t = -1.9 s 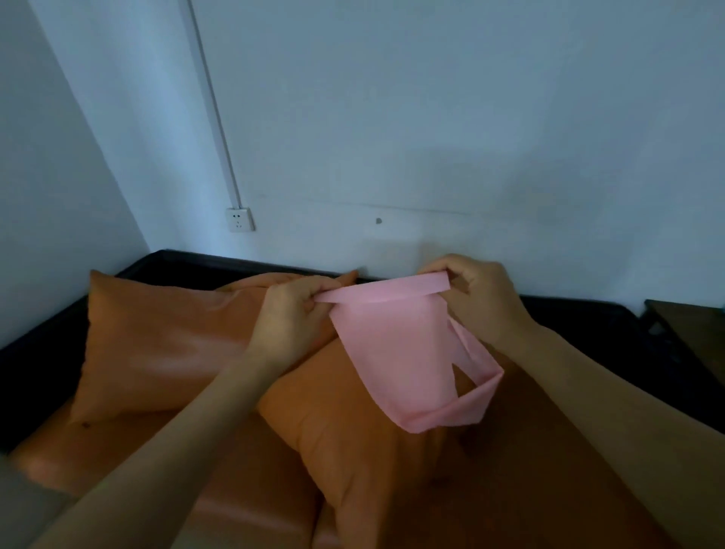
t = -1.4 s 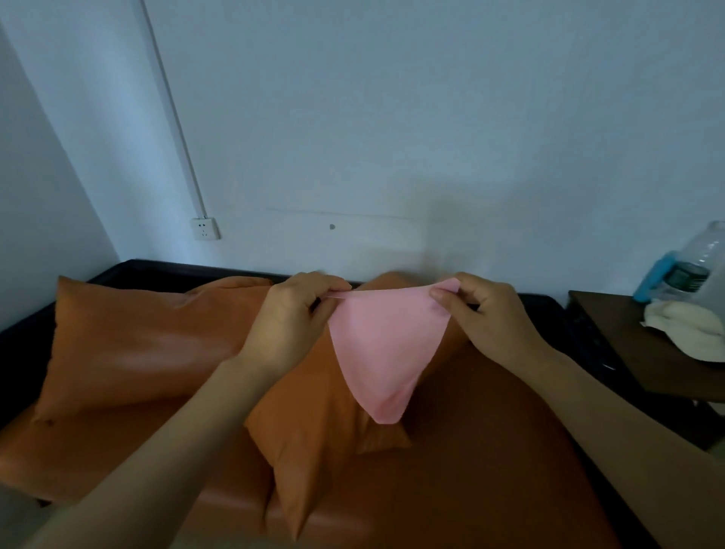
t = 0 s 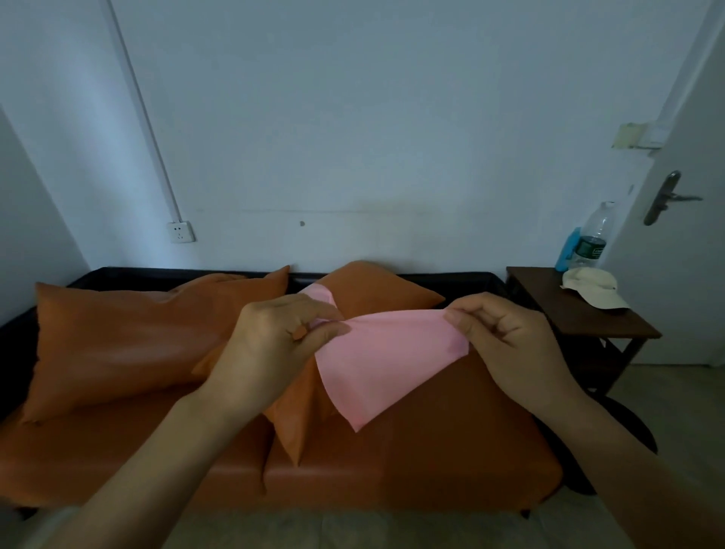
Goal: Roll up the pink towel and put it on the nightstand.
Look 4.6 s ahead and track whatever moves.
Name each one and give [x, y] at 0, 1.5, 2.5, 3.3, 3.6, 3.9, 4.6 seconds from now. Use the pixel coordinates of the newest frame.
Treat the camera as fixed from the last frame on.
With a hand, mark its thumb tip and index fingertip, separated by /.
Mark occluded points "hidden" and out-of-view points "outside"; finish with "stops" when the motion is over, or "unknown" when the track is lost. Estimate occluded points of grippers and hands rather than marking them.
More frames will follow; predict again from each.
pink towel: [383, 357] [395, 349] [413, 339] [422, 317] [423, 318] [418, 322] [416, 326]
left hand: [345, 328]/[342, 319] [363, 325]/[364, 326] [367, 317]/[368, 311] [384, 291]/[361, 291] [380, 298]/[371, 297] [378, 298]/[368, 300] [358, 283]/[343, 310]
right hand: [456, 315]/[441, 309] [435, 319]/[433, 320] [468, 306]/[461, 310] [505, 272]/[481, 275] [500, 266]/[482, 269] [489, 271]/[474, 278] [488, 272]/[483, 299]

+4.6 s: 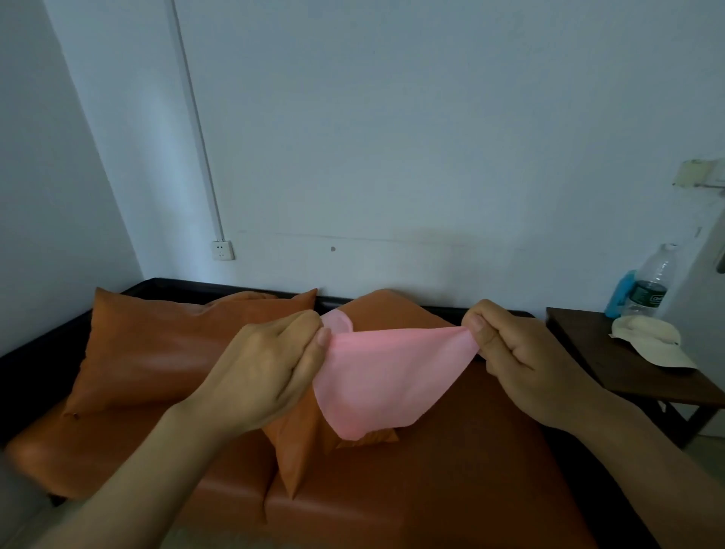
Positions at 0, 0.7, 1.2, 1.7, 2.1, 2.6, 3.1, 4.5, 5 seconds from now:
pink towel: [385, 372] [389, 372] [396, 371] [391, 363] [382, 359] [381, 351] [389, 355] [402, 355] [400, 350]
left hand: [324, 322]/[311, 348] [339, 326]/[348, 308] [339, 328]/[334, 337] [352, 331]/[334, 342] [347, 333]/[348, 320] [342, 308]/[346, 311] [361, 319]/[355, 322] [377, 328]/[365, 323] [386, 324]/[384, 292]
right hand: [470, 320]/[469, 349] [463, 339]/[462, 360] [463, 332]/[442, 337] [465, 311]/[449, 330] [458, 316]/[445, 331] [446, 314]/[438, 324] [450, 306]/[442, 330] [439, 333]/[433, 327] [460, 311]/[443, 298]

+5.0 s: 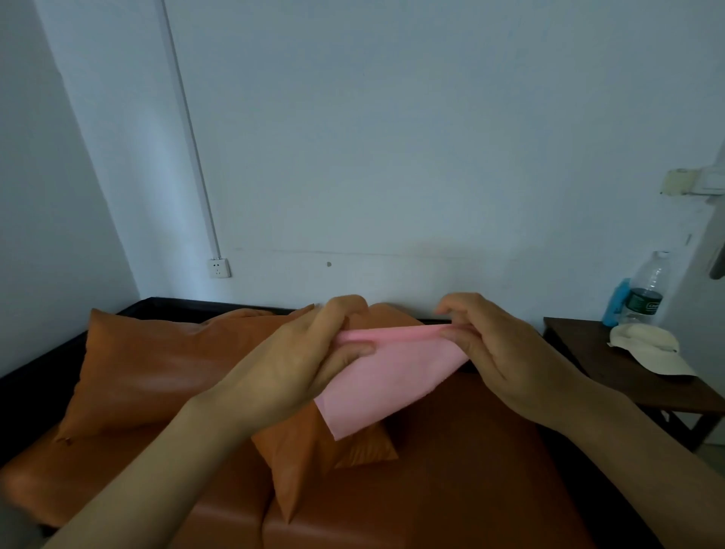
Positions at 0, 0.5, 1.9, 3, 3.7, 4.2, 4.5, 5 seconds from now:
pink towel: [385, 368] [375, 364] [373, 360] [365, 352] [362, 349] [367, 343] [360, 349] [371, 354]
left hand: [370, 342]/[369, 310] [354, 333]/[351, 306] [343, 331]/[348, 311] [341, 310]/[338, 304] [349, 328]/[349, 308] [343, 307]/[344, 294] [346, 310]/[351, 306] [341, 303]/[358, 297]
right hand: [443, 328]/[428, 314] [449, 329]/[442, 328] [459, 300]/[450, 322] [442, 304]/[434, 303] [436, 312]/[421, 304] [450, 309]/[433, 308] [456, 303]/[448, 316] [461, 301]/[441, 312]

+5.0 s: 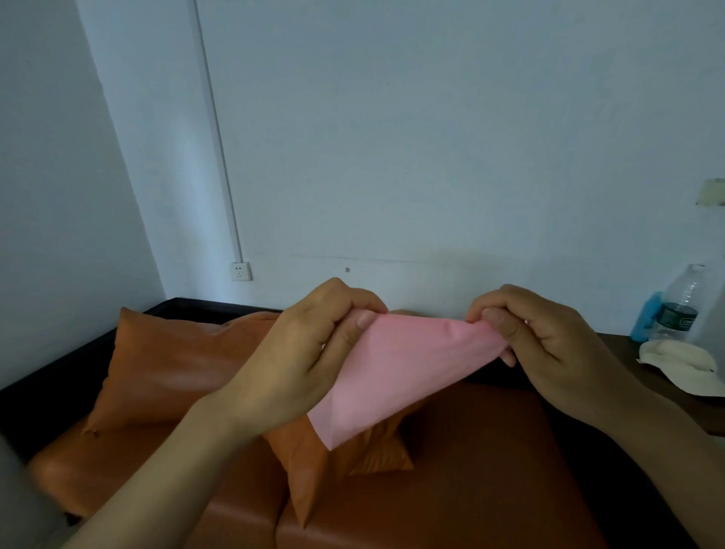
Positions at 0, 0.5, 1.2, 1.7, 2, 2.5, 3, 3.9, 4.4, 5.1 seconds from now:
pink towel: [397, 362] [379, 375] [378, 370] [377, 361] [379, 362] [383, 366] [383, 368] [387, 350] [383, 341] [381, 334]
left hand: [368, 311]/[384, 305] [367, 318]/[370, 313] [367, 312]/[372, 306] [371, 317]/[372, 306] [371, 308]/[373, 303] [366, 292]/[375, 297] [377, 338]/[379, 308] [370, 296]/[381, 292] [372, 303]/[371, 290] [379, 306]/[372, 283]
right hand: [488, 312]/[467, 322] [473, 347]/[459, 328] [497, 314]/[458, 309] [487, 319]/[457, 308] [491, 312]/[479, 321] [477, 308]/[453, 296] [484, 309]/[462, 315] [489, 303]/[459, 309] [473, 313]/[460, 302] [455, 320]/[450, 292]

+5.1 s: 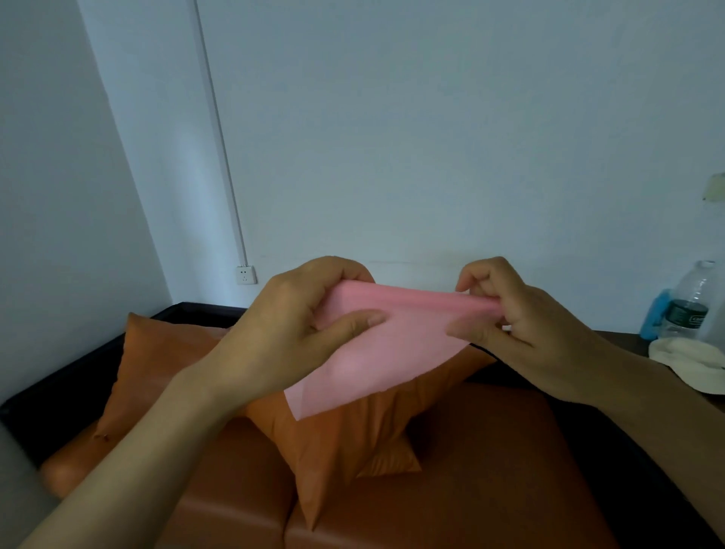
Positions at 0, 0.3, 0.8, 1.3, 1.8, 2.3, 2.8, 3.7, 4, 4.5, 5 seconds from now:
pink towel: [385, 336] [368, 340] [346, 359] [335, 354] [331, 359] [327, 353] [321, 352] [330, 362] [324, 359] [313, 357] [316, 348]
left hand: [383, 309]/[375, 286] [351, 305]/[338, 296] [317, 310]/[324, 307] [303, 308]/[313, 289] [311, 310]/[308, 302] [298, 303]/[308, 292] [305, 314]/[297, 299] [303, 320]/[306, 309] [305, 330]/[301, 302] [299, 321]/[295, 286] [290, 302]/[286, 291]
right hand: [458, 322]/[454, 294] [445, 304]/[444, 303] [409, 323]/[404, 291] [397, 317]/[388, 305] [381, 335]/[383, 303] [384, 319]/[375, 297] [381, 315]/[376, 309] [393, 336]/[404, 318] [395, 324]/[384, 319] [387, 328]/[382, 314] [374, 338]/[369, 294]

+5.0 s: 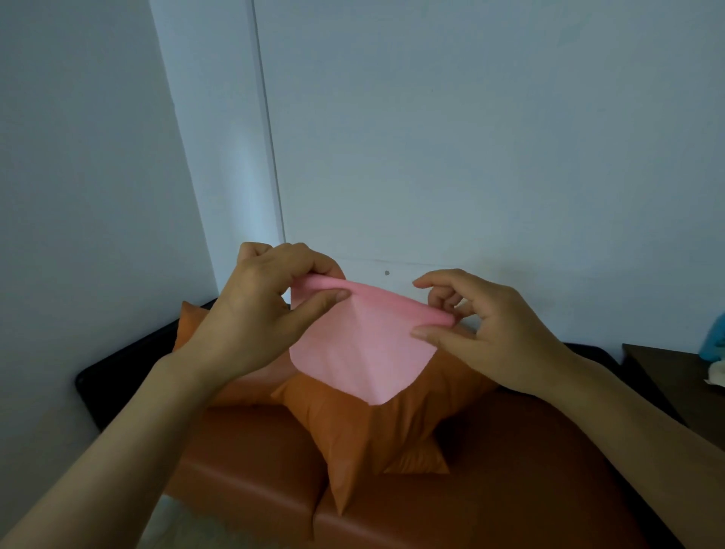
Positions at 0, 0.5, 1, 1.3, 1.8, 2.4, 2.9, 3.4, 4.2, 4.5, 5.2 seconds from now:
pink towel: [365, 333] [364, 330] [365, 338] [378, 330] [387, 333] [397, 335] [409, 357] [411, 374] [396, 381] [380, 384] [369, 386]
left hand: [346, 290]/[342, 281] [347, 306]/[342, 269] [339, 284]/[338, 291] [351, 289]/[349, 280] [359, 301]/[352, 304] [368, 309]/[366, 303] [390, 341]/[381, 305] [382, 340]/[379, 327] [368, 350]/[358, 325] [365, 346]/[357, 317] [350, 339]/[343, 323]
right hand: [416, 328]/[413, 288] [432, 306]/[424, 307] [425, 318]/[427, 316] [437, 297]/[426, 303] [434, 320]/[430, 307] [469, 310]/[462, 321] [476, 318]/[471, 328] [477, 348]/[474, 349] [466, 334]/[454, 342] [450, 345]/[449, 336] [429, 364]/[427, 331]

